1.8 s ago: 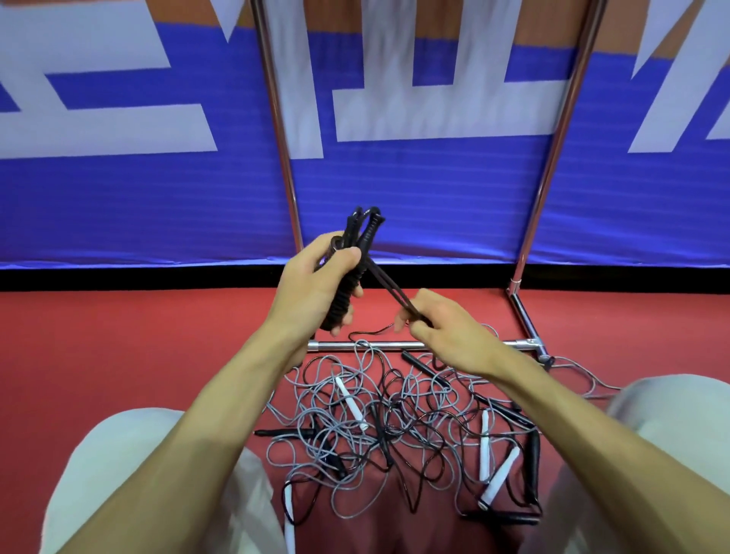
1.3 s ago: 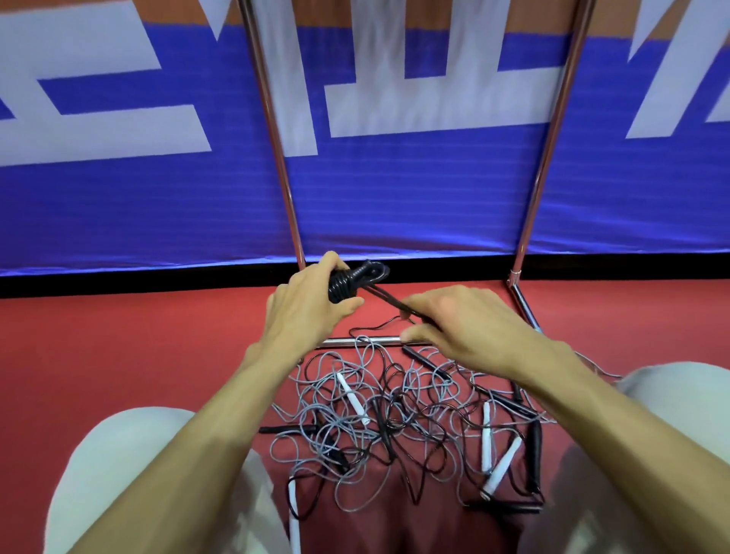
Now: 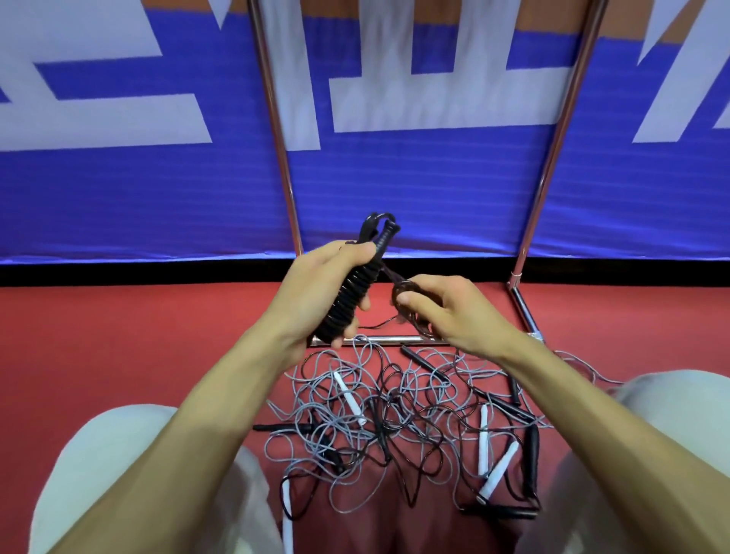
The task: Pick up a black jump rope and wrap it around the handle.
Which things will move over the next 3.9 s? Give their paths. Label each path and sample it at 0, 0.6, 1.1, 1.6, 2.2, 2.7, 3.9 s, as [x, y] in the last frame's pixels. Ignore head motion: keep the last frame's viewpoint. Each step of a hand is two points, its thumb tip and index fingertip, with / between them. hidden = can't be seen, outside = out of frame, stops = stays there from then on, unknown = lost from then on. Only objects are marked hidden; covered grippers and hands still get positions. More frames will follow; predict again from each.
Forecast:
black jump rope: [354, 286] [358, 291] [348, 286] [319, 279] [365, 298] [336, 266] [404, 339]
left hand: [372, 247]/[377, 263] [376, 255]/[375, 275] [361, 242]/[362, 267] [320, 238]/[327, 260] [383, 265]/[377, 288] [359, 253]/[351, 274] [436, 358]/[412, 345]
right hand: [396, 296]/[398, 311] [415, 281]/[403, 271] [391, 292]/[393, 291] [416, 266]/[412, 282] [410, 277]/[396, 282] [373, 342]/[381, 359] [415, 302]/[418, 301]

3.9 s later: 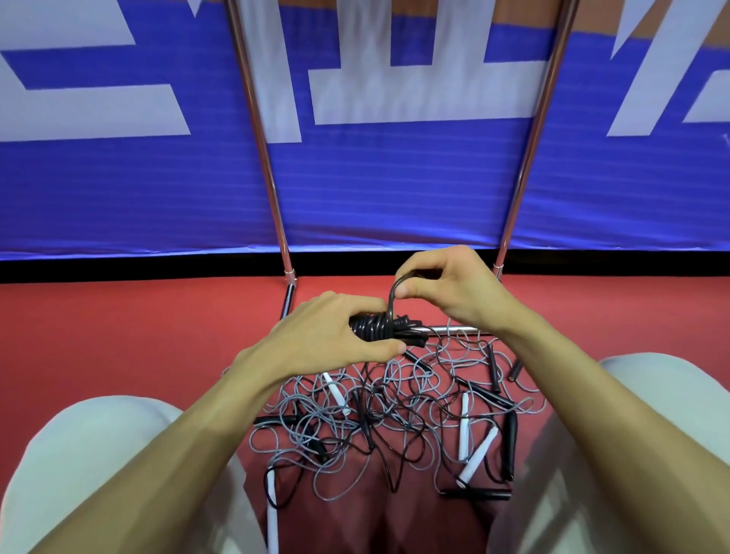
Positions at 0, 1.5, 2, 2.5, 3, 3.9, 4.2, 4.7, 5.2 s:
black jump rope: [376, 328] [331, 286] [345, 304] [339, 293] [344, 296] [357, 272] [351, 274] [358, 276] [361, 288]
left hand: [405, 345]/[386, 333] [346, 237]/[357, 263] [374, 251]/[374, 295] [350, 237]/[368, 279] [352, 246]/[367, 256] [378, 275]/[375, 255] [369, 272]/[369, 246] [376, 277]/[374, 253] [373, 299]/[363, 257]
right hand: [388, 292]/[391, 291] [395, 267]/[368, 242] [421, 215]/[409, 239] [420, 229]/[398, 216] [383, 247]/[391, 233] [382, 257]/[386, 248] [380, 260]/[377, 242] [383, 256]/[388, 249] [389, 267]/[382, 273]

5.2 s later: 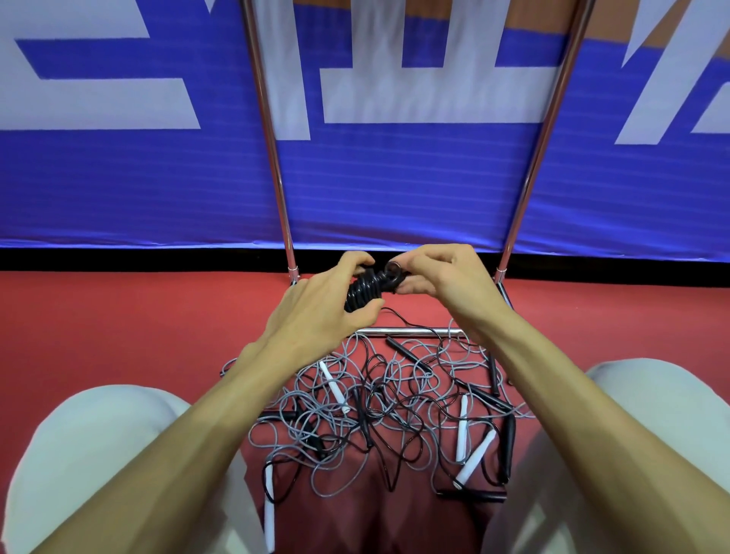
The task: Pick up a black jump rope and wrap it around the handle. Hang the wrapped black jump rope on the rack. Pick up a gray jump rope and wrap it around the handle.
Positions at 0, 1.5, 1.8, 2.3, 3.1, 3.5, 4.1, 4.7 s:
black jump rope: [368, 287] [422, 23] outside outside outside outside hidden hidden
gray jump rope with black handles: hidden [553, 357] [553, 357] [553, 357] [553, 357] [553, 357] [553, 357] [527, 345]
left hand: [380, 297]/[371, 256] outside outside outside outside outside [436, 295]/[452, 288] [478, 342]/[487, 338]
right hand: [396, 267]/[389, 272] outside outside outside outside outside [476, 256]/[469, 255] [515, 348]/[515, 354]

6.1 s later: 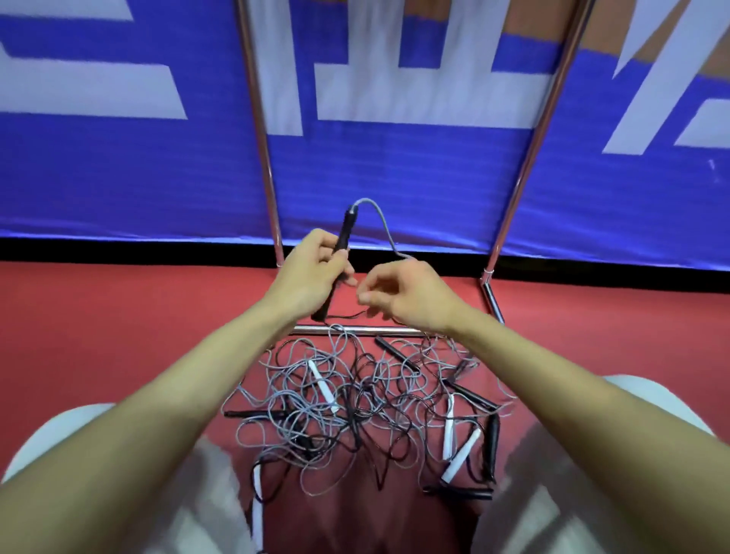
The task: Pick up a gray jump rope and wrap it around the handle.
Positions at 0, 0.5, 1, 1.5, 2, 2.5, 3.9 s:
gray jump rope with black handles: [335, 260] [295, 209] [310, 246] [375, 289] [286, 243] [306, 266] [301, 264]
left hand: [342, 255]/[345, 255] [322, 201]/[304, 217] [325, 240]/[345, 241] [399, 280]/[412, 289] [293, 196]/[310, 193] [327, 237]/[343, 227] [322, 226]/[333, 216]
right hand: [358, 297]/[360, 298] [376, 255]/[394, 240] [390, 213]/[393, 211] [442, 191]/[430, 197] [374, 310]/[362, 309] [393, 212]/[387, 217] [391, 246]/[382, 241]

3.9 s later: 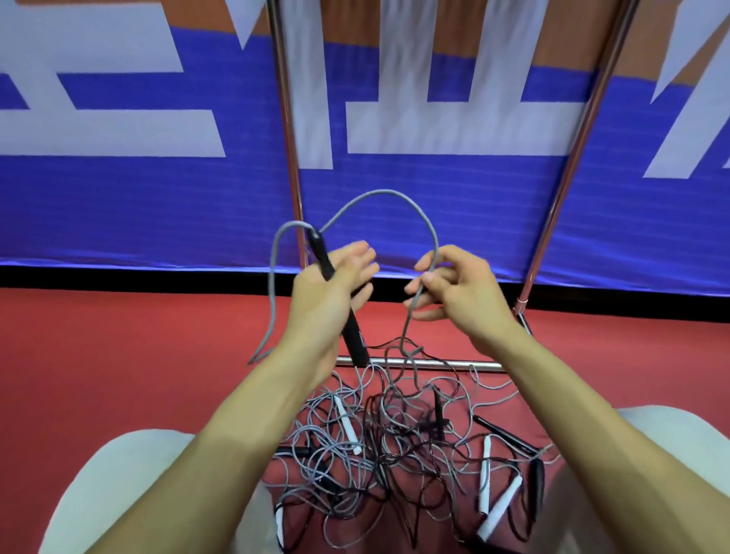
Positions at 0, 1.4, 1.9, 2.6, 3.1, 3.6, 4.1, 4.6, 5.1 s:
gray jump rope with black handles: [339, 297] [321, 291] [389, 332] [304, 271] [348, 316] [385, 330] [321, 281] [352, 316] [394, 350]
left hand: [358, 257]/[368, 246] [336, 255]/[347, 245] [425, 313]/[443, 320] [300, 219]/[308, 208] [385, 288]/[392, 275] [420, 306]/[433, 315] [325, 225]/[340, 226] [379, 287]/[398, 277] [433, 336]/[449, 346]
right hand: [427, 277]/[418, 271] [393, 297]/[386, 304] [476, 232]/[478, 229] [365, 330]/[354, 327] [417, 263]/[411, 266] [476, 236]/[472, 234] [385, 340]/[368, 343] [435, 260]/[423, 264] [468, 260]/[462, 254]

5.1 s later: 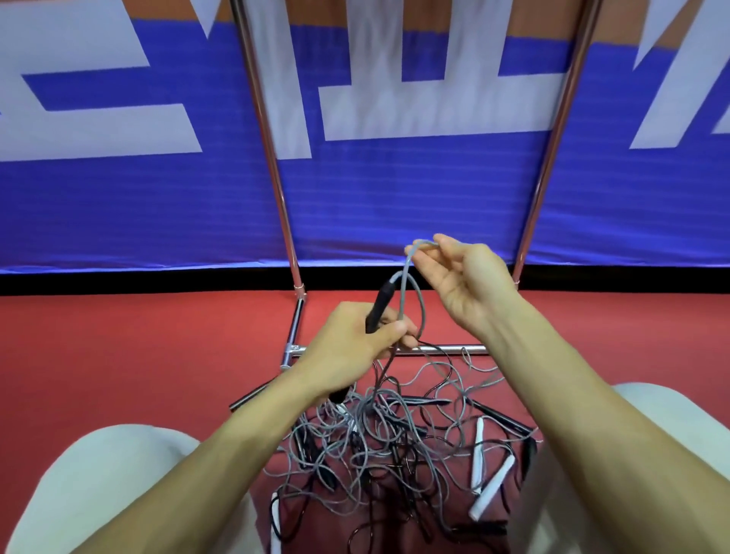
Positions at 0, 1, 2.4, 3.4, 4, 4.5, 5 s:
gray jump rope with black handles: [365, 337] [291, 286] [355, 314] [321, 312] [350, 336] [325, 307] [349, 314]
left hand: [403, 321]/[418, 331] [300, 235]/[315, 226] [381, 291]/[388, 297] [351, 279]/[363, 271] [390, 302]/[392, 329] [350, 306]/[338, 300] [364, 314]/[341, 331]
right hand: [438, 242]/[430, 236] [378, 285]/[363, 287] [415, 237]/[409, 236] [412, 258]/[404, 256] [422, 251]/[416, 250] [379, 250]/[366, 294] [372, 281]/[389, 302]

